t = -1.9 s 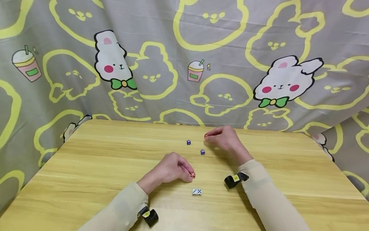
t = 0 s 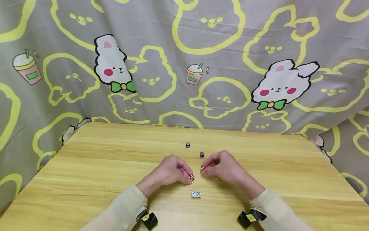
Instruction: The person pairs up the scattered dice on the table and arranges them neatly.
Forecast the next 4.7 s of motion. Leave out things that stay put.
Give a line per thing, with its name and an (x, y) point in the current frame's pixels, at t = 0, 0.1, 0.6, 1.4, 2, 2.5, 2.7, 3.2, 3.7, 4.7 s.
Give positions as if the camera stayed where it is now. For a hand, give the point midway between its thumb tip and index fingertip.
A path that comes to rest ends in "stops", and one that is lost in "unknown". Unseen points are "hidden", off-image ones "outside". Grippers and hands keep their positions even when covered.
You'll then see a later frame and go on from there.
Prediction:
red die: (202, 169) (201, 170) (199, 174) (198, 175) (197, 177) stops
left hand: (192, 182) (193, 182) (192, 182) (193, 182) (193, 182) (193, 182) (193, 182) (192, 181) (191, 173) (186, 145)
right hand: (202, 172) (201, 175) (200, 178) (198, 179) stops

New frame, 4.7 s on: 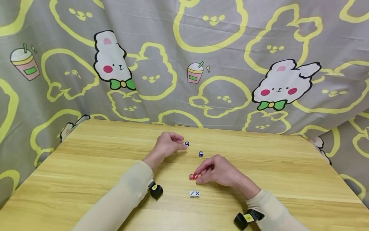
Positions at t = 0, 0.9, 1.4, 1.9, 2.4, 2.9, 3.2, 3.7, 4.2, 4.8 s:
blue die: (187, 144) (187, 144) (187, 144) (186, 143) (188, 146) (189, 153) (190, 158) (190, 161) (191, 164) (191, 165)
left hand: (186, 144) (188, 147) (188, 146) (187, 146) (189, 148) (190, 156) (190, 160) (190, 165) stops

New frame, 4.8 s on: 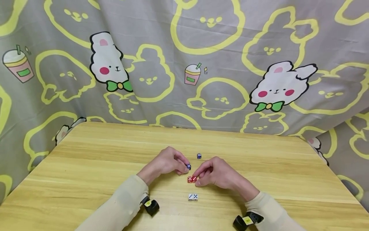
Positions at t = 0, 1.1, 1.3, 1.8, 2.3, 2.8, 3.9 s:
right hand: (195, 183) (195, 183) (195, 183) (194, 183) (194, 182) (194, 180) (201, 154)

